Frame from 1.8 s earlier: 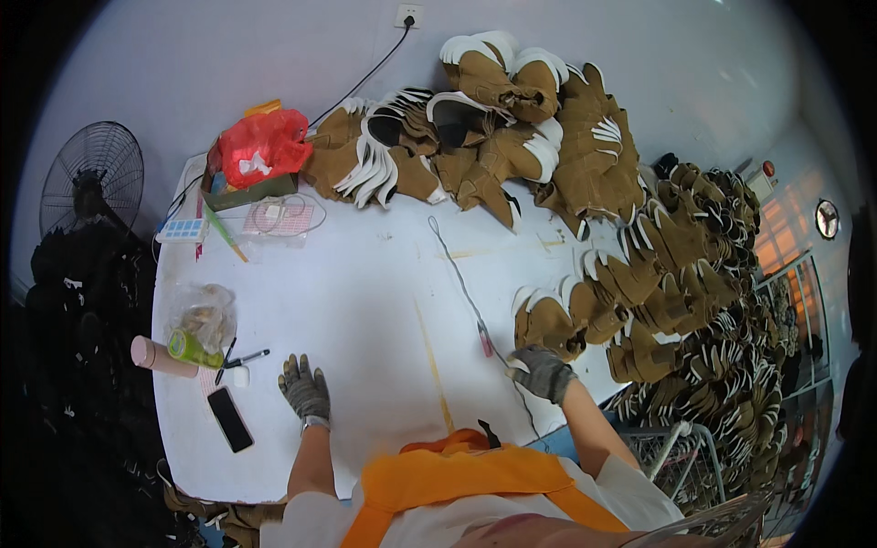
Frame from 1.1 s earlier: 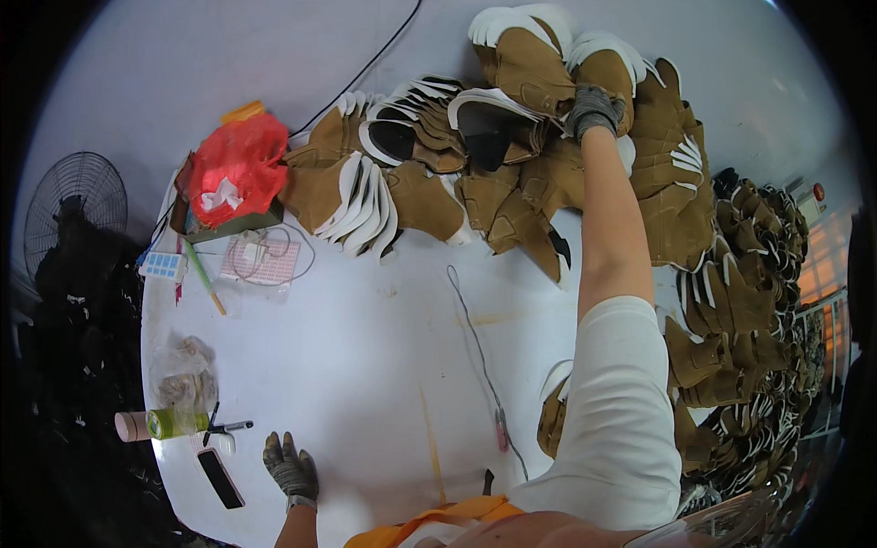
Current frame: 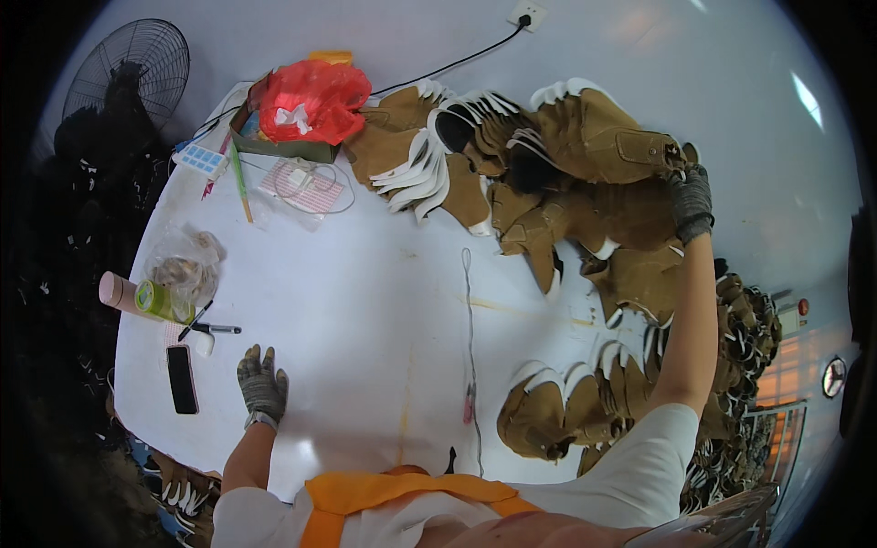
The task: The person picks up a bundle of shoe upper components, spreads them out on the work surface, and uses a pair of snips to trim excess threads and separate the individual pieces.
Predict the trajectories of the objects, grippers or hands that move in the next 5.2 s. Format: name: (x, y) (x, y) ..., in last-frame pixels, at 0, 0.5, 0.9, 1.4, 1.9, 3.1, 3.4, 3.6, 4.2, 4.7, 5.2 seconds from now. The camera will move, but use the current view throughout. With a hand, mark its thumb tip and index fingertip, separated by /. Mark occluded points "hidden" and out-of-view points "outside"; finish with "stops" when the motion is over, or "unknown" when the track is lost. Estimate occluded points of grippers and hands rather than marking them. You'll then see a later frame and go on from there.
stack of brown shoe uppers with white toes: (600, 137) (424, 465) (130, 522) (288, 401) (299, 397) (315, 375) (309, 373) (311, 374) (316, 379) (284, 491) (296, 527)
stack of brown shoe uppers with white toes: (623, 212) (412, 497) outside (412, 400) (414, 398) (413, 384) (413, 384) (413, 384) (413, 384) (411, 433) (382, 517)
pink thread snips: (469, 404) (469, 404) (469, 404) (469, 404) (469, 404) (477, 393) (478, 376) (489, 390) (349, 445) (369, 464) (397, 469)
long white tie strip: hidden hidden hidden hidden hidden hidden hidden hidden (350, 445) (345, 461) (370, 473)
left hand: (279, 376)/(266, 352) (390, 427)/(388, 392) (371, 415)/(383, 387) (262, 395)/(265, 380) (263, 374)/(263, 351) (340, 459)/(332, 429) (342, 457)/(350, 425) (332, 449)/(343, 423) (339, 442)/(340, 416) (320, 472)/(313, 449) (289, 464)/(299, 433)
right hand: (668, 170)/(675, 162) (537, 307)/(545, 295) (389, 451)/(394, 430) (439, 421)/(476, 403) (420, 423)/(459, 386) (480, 414)/(488, 405) (479, 390)/(484, 390) (482, 399)/(482, 403) (343, 465)/(346, 457) (361, 500)/(360, 498) (399, 506)/(393, 488)

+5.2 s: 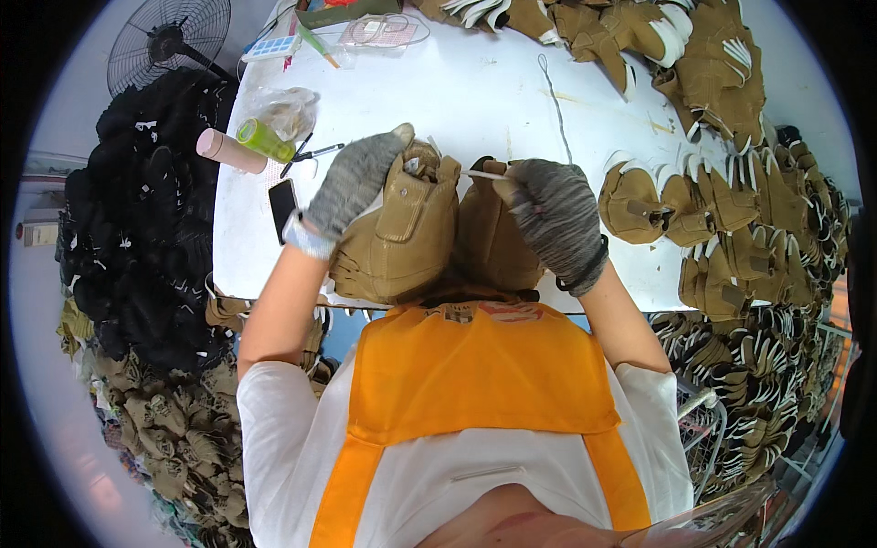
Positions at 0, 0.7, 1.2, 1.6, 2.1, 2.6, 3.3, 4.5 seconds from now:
stack of brown shoe uppers with white toes: (404, 233) (412, 233) (418, 237) (416, 236) (417, 241) (422, 244) (423, 245) (431, 240)
stack of brown shoe uppers with white toes: (496, 233) (503, 232) (511, 224) (504, 234) (524, 221) stops
pink thread snips: (508, 201) (544, 210) (569, 193) (498, 190) (540, 175) (468, 193) (467, 187) hidden
long white tie strip: (482, 174) (499, 201) (519, 175) (476, 176) (480, 157) (462, 139) (466, 135) (441, 130)
left hand: (404, 155)/(414, 132) (435, 225)/(435, 191) (441, 242)/(446, 216) (446, 237)/(440, 217) (473, 174)/(472, 169) (470, 158)/(470, 167) (470, 163)/(471, 166) (472, 154)/(471, 156)
right hand: (514, 192)/(506, 173) (521, 208)/(545, 196) (526, 193)/(539, 150) (508, 192)/(502, 181) (511, 183)/(501, 187) (480, 219)/(471, 207) (476, 202)/(471, 198) (506, 206)/(503, 190)

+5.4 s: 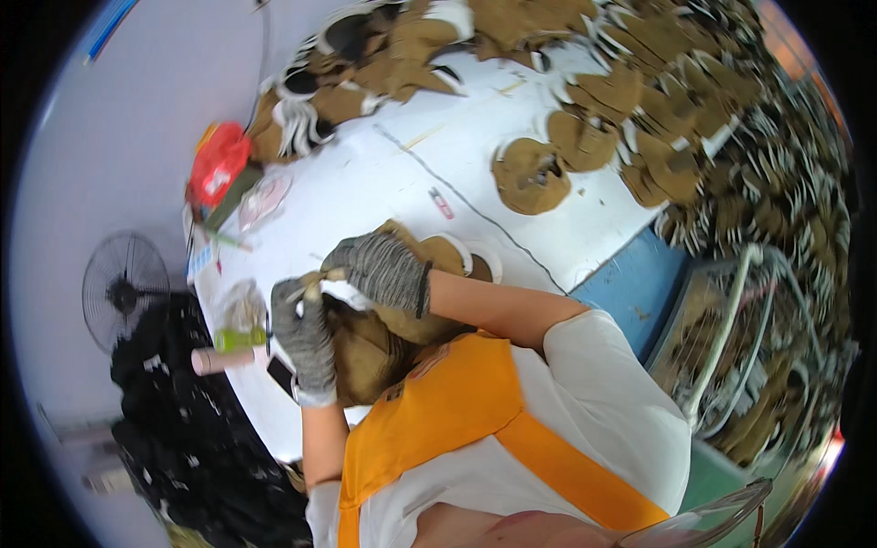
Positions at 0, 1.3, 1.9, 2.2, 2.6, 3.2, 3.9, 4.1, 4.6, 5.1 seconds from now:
long white tie strip: (322, 278) (375, 281) (389, 269) (394, 309) (410, 309) (428, 285) (425, 271) (372, 278) (377, 319) (287, 259)
left hand: (317, 285)/(320, 278) (343, 257)/(342, 281) (347, 264)/(359, 284) (385, 332)/(380, 328) (394, 338)/(383, 330) (390, 283)/(408, 257) (403, 306)/(395, 294) (296, 330)/(316, 338) (293, 299)/(322, 293) (184, 288)/(199, 286)
right hand: (343, 275)/(332, 269) (402, 301)/(387, 291) (414, 251)/(411, 264) (411, 314)/(407, 304) (430, 322)/(425, 309) (445, 276)/(439, 279) (455, 218)/(443, 218) (454, 188)/(447, 205) (423, 303)/(395, 289) (436, 286)/(413, 252)

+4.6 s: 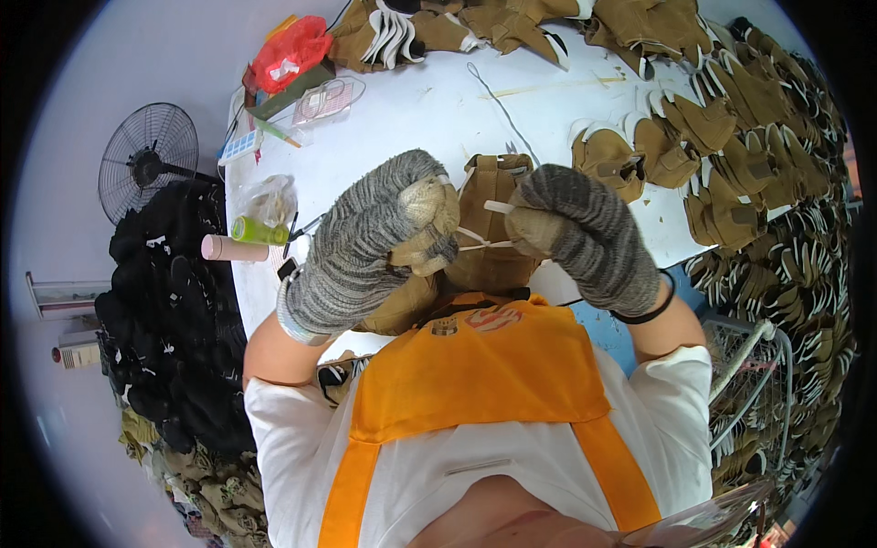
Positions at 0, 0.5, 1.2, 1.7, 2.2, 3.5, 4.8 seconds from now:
long white tie strip: (482, 244) (397, 143) (581, 204) (643, 256) (684, 203) (584, 240) (628, 261)
left hand: (399, 187)/(428, 194) (242, 143)/(267, 142) (398, 253)/(424, 248) (591, 194)/(583, 179) (657, 191)/(658, 171) (594, 250)/(590, 251) (640, 282)/(628, 298)
right hand: (530, 244)/(504, 219) (540, 231)/(525, 189) (747, 204)/(739, 198) (712, 300)/(729, 296) (680, 253)/(661, 252) (684, 173)/(698, 165) (608, 271)/(611, 259)

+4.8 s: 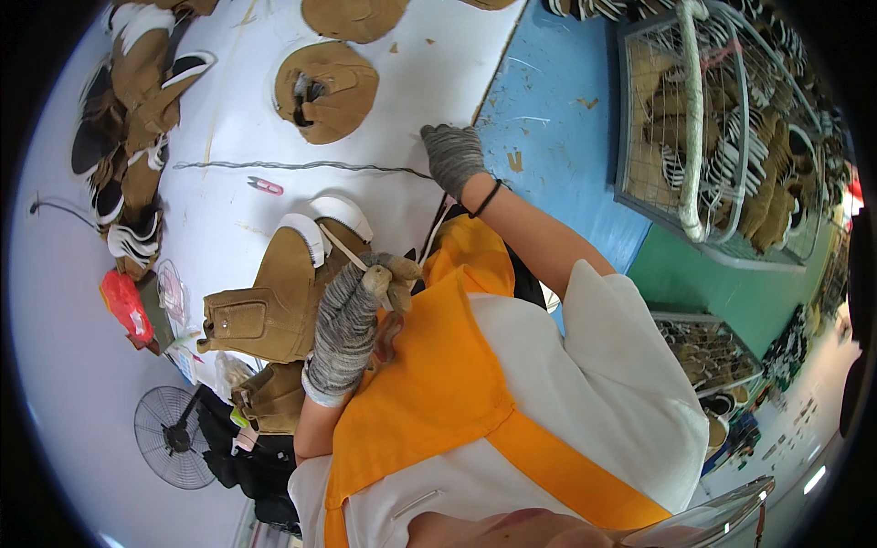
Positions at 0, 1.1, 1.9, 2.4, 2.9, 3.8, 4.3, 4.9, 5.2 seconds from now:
long white tie strip: (349, 253) (382, 254) outside outside stops
thin white tie strip: (528, 120) (528, 120) (528, 120) (528, 120) (528, 120) (528, 120) (528, 120) (477, 126) (476, 122)
left hand: (375, 270)/(405, 269) (125, 299)/(134, 281) (352, 229)/(385, 182) (440, 240)/(447, 224) (451, 145)/(438, 101) (473, 113)/(472, 74) (410, 173)/(372, 146) (441, 138)/(413, 99) (452, 133)/(424, 91)
right hand: (438, 150)/(430, 135) (550, 227)/(535, 215) outside (481, 20)/(491, 13) (561, 203)/(561, 204) (570, 105)/(572, 107) (544, 142)/(548, 141) (502, 134)/(500, 128) (497, 134)/(497, 127)

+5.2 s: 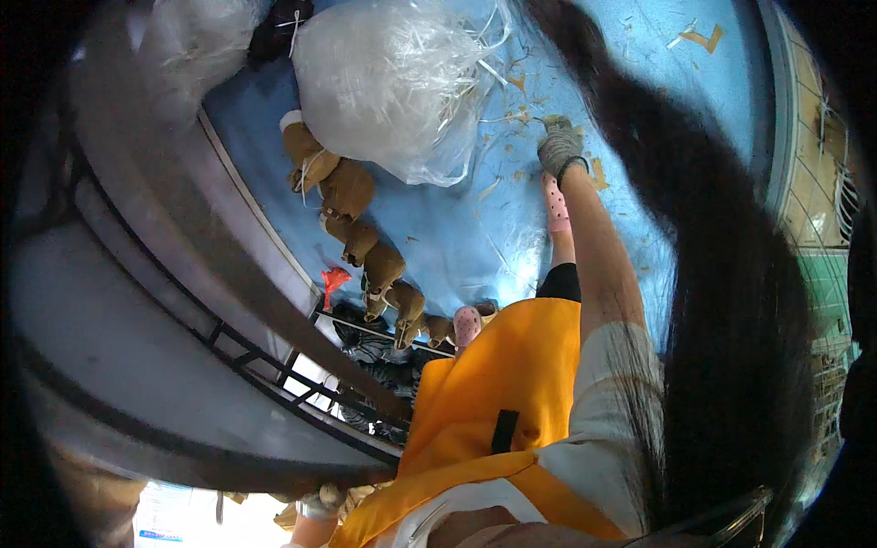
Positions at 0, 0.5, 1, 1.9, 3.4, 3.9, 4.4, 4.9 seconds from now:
thin white tie strip: (510, 119) (427, 349) outside outside (192, 546) (195, 535) outside hidden
left hand: (334, 461)/(272, 440) (335, 462)/(272, 451) outside unknown
right hand: (548, 137)/(547, 119) (677, 249)/(606, 179) outside outside (197, 455)/(186, 434) (230, 395)/(256, 333) (377, 489)/(400, 455) (339, 471)/(313, 449)

